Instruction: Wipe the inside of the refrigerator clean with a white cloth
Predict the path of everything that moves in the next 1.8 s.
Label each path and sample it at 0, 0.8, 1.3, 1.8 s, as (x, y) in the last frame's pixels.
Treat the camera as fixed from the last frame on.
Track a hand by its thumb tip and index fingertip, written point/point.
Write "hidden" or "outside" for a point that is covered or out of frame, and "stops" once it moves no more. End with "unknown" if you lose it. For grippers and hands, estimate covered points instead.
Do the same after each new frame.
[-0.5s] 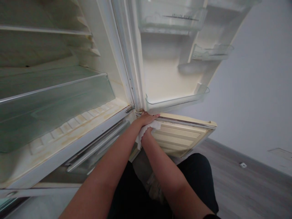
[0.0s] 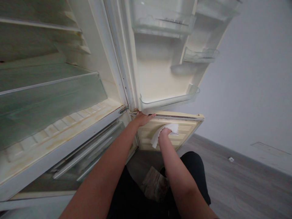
white cloth: (152, 127) (168, 123) (152, 129) (164, 129)

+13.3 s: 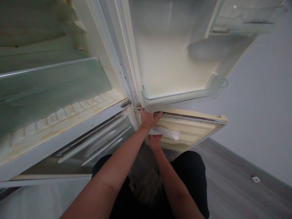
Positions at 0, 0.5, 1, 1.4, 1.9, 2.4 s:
white cloth: hidden (189, 139) (178, 144) (155, 143) (160, 146) hidden

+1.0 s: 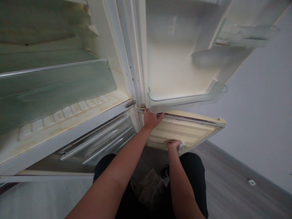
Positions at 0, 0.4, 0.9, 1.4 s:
white cloth: (178, 145) (155, 144) (160, 147) hidden
right hand: (174, 135)/(168, 130) (159, 138)/(153, 135) (169, 139)/(161, 137) unknown

